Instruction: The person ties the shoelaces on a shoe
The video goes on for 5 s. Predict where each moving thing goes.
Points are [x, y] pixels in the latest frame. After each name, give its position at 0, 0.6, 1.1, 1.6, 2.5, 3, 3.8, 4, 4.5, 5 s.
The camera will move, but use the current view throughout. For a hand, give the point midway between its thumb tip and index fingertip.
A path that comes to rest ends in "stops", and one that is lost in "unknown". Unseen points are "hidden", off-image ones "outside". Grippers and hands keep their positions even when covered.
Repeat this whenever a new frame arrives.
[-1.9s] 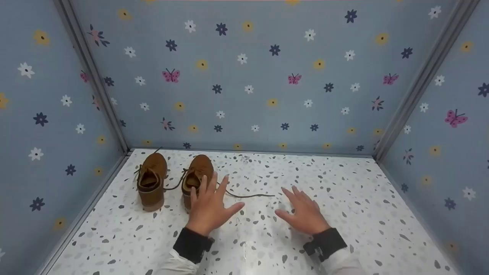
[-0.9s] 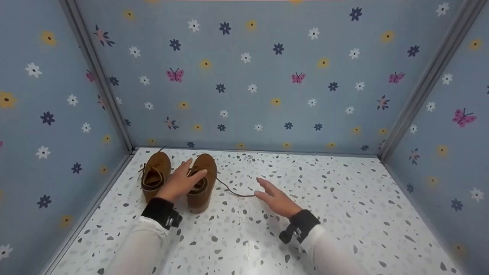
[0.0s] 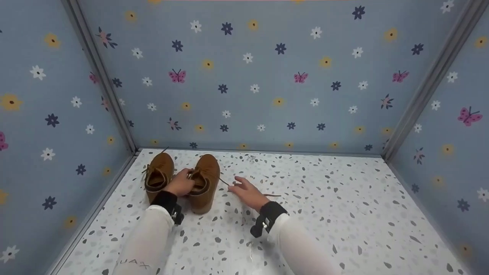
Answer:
brown suede shoe: [204, 183] [222, 182] [236, 184] [253, 192] [270, 209] stops
brown shoelace: [213, 176] [231, 173] [246, 175] [265, 181] [284, 194] [282, 194] [281, 189] [280, 190] [284, 189] [287, 189]
left hand: [188, 173] [205, 171] [218, 173] [235, 181] [255, 195] [259, 196] [249, 185] [249, 185] [250, 181] [247, 178]
right hand: [227, 178] [232, 183] [256, 175] [282, 160] [306, 166] [308, 166] [299, 180] [298, 183] [300, 181] [301, 179]

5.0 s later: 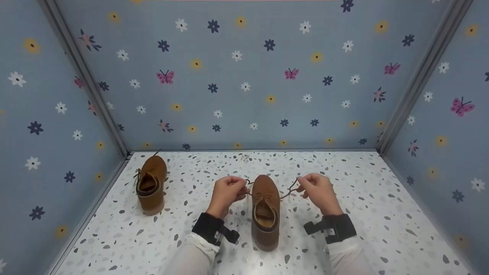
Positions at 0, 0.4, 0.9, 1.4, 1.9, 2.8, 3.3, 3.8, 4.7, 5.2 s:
brown shoelace: [266, 197] [267, 197] [267, 197] [274, 192] [273, 192] [275, 190] [274, 188] [274, 186] [271, 189] [272, 190]
left hand: [240, 178] [239, 179] [248, 165] [257, 174] [256, 176] [257, 179] [261, 179] [267, 185] stops
right hand: [294, 177] [295, 177] [297, 175] [300, 175] [294, 171] [281, 163] [278, 158] [270, 154] [280, 177] [278, 199]

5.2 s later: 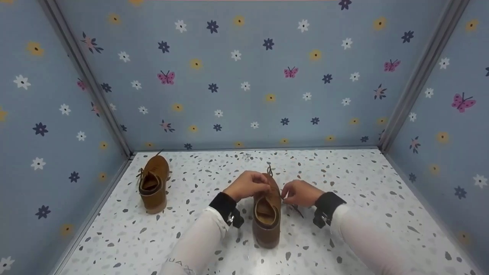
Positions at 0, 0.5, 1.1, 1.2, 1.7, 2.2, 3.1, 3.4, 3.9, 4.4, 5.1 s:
right hand: [278, 197] [284, 193] [297, 179] [298, 177] [293, 177] [284, 183] [272, 190] [268, 192] [268, 196] [277, 186] [271, 185]

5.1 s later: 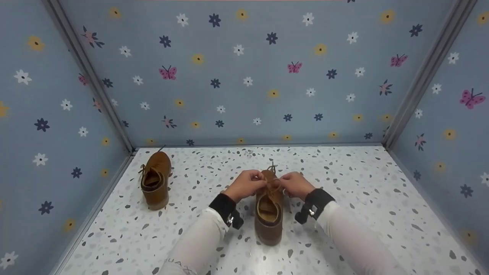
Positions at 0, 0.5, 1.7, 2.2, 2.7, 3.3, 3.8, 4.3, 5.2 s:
brown shoelace: [271, 183] [271, 183] [273, 186] [271, 187] [270, 188] [270, 188] [270, 188] [270, 190] [270, 195]
left hand: [260, 179] [261, 179] [262, 177] [256, 167] [253, 163] [251, 162] [252, 163] [251, 166] [242, 176]
right hand: [273, 181] [270, 180] [282, 159] [282, 162] [279, 164] [283, 161] [275, 159] [283, 161] [294, 172]

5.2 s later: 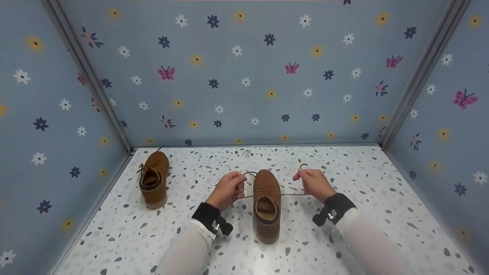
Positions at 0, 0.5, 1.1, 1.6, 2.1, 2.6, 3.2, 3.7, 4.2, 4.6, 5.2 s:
right hand: [291, 171] [289, 172] [290, 173] [291, 172] [289, 172] [286, 173] [283, 170] [283, 166] [279, 161] [279, 160] [267, 156]

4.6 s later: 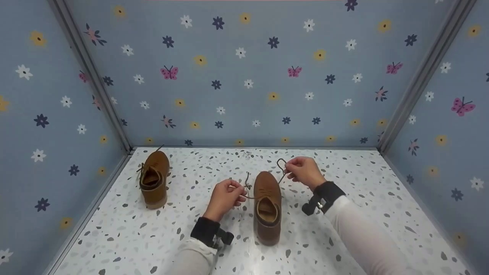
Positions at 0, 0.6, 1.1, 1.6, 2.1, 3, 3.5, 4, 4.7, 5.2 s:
brown shoelace: [267, 194] [266, 192] [254, 189] [253, 191] [252, 193] [253, 191] [253, 189] [255, 190] [259, 189] [263, 188]
left hand: [237, 184] [236, 182] [237, 183] [236, 184] [236, 184] [241, 190] [238, 186] [239, 184] [244, 185] [251, 182]
right hand: [280, 163] [269, 158] [249, 166] [259, 174] [252, 192] [253, 189] [259, 187] [265, 181] stops

